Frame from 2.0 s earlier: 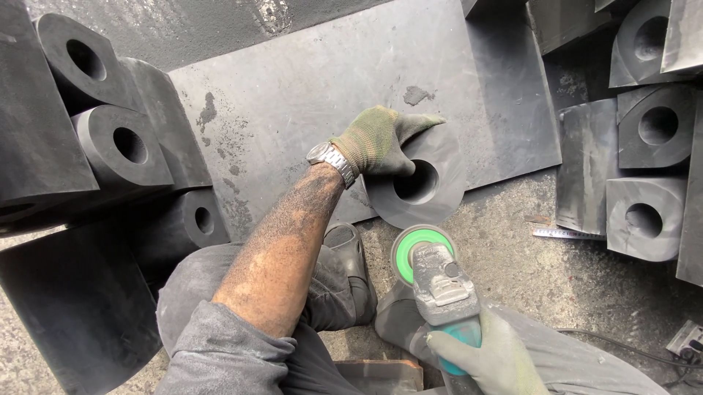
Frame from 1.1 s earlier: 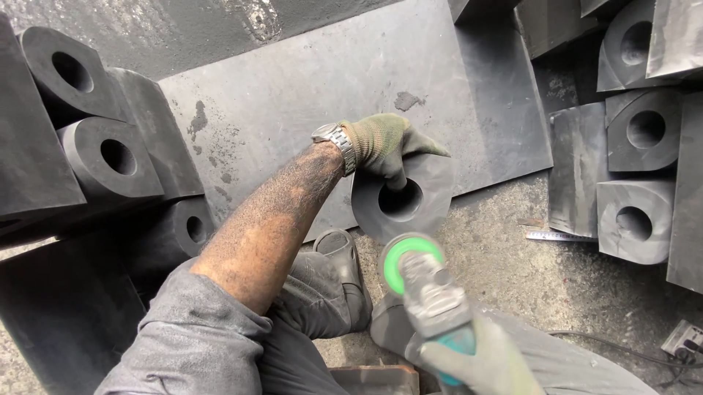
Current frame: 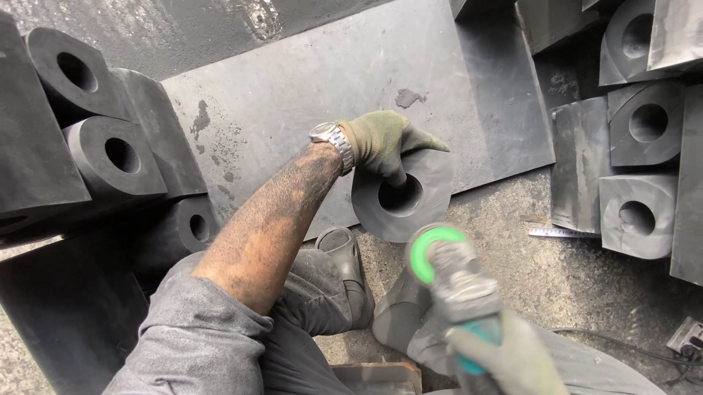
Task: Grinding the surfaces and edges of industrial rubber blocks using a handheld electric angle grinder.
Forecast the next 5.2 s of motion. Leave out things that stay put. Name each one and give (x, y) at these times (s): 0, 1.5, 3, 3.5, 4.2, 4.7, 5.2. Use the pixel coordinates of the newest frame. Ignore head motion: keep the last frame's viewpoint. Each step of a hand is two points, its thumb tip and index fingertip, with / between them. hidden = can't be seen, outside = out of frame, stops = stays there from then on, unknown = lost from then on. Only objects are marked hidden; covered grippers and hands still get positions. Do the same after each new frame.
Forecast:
teal angle grinder with green disc: (466, 298) (505, 274) (504, 263) (484, 268) (467, 282) (472, 287) (482, 297)
left hand: (395, 183)/(437, 149) (404, 173)/(423, 106) (411, 173)/(423, 112) (419, 136)/(422, 114) (420, 135)/(421, 118) (404, 136)/(407, 126) (398, 136)/(403, 127)
right hand: (447, 332)/(462, 314) (481, 305)/(490, 292) (481, 287)/(484, 283) (459, 294)/(470, 294) (441, 313)/(459, 299) (447, 316)/(454, 313) (454, 321)/(464, 315)

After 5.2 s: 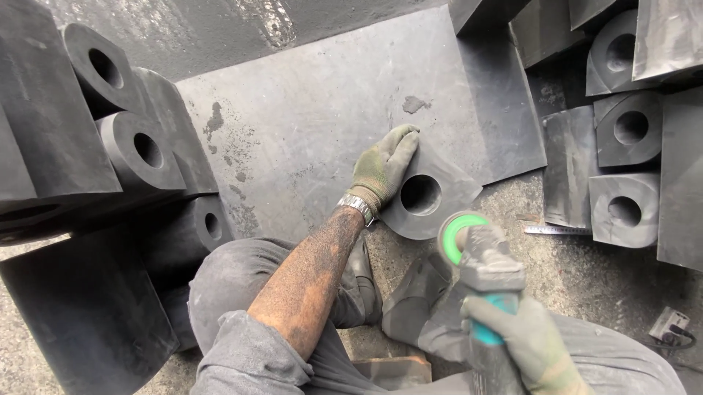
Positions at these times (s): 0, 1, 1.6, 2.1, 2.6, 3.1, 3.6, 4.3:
teal angle grinder with green disc: (491, 283) (473, 291) (477, 280) (489, 261) (497, 248) (484, 274) (487, 276) (462, 271)
left hand: (413, 136)/(414, 129) (413, 136)/(413, 129) (417, 137)/(416, 129) (421, 135)/(420, 125) (420, 134)/(420, 124) (421, 133)/(421, 124) (421, 129)/(424, 123) (425, 133)/(428, 127)
right hand: (467, 305)/(473, 303) (456, 314)/(463, 310) (457, 307)/(468, 299) (466, 288)/(474, 282) (478, 270)/(480, 264) (462, 299)/(469, 295) (463, 301)/(477, 297) (443, 298)/(460, 284)

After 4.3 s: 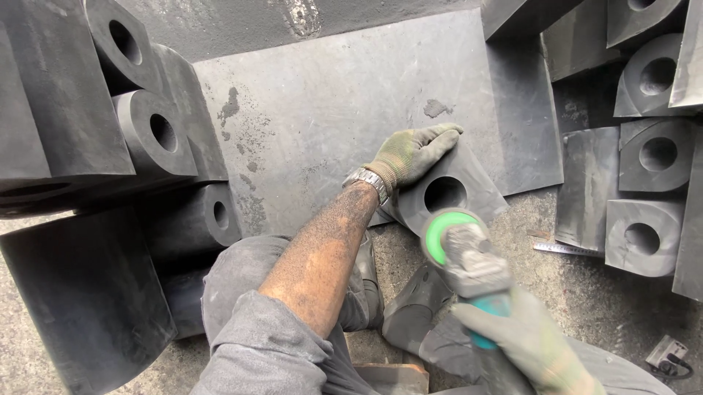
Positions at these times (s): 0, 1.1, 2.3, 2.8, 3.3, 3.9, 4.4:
teal angle grinder with green disc: (481, 283) (522, 281) (603, 295) (485, 294) (486, 284) (543, 271) (603, 270)
D-shaped rubber block with hole: (449, 194) (446, 191) (433, 184) (438, 173) (440, 177) (443, 177) (434, 177)
left hand: (456, 138)/(457, 132) (454, 134)/(455, 132) (477, 304)/(452, 290) (419, 176)/(401, 140) (418, 175)/(402, 141) (422, 175)/(403, 141) (500, 295)/(482, 262)
right hand: (461, 309)/(476, 296) (502, 302)/(504, 299) (587, 299)/(569, 287) (467, 318)/(470, 301) (464, 308)/(475, 296) (523, 284)/(515, 282) (585, 281)/(571, 270)

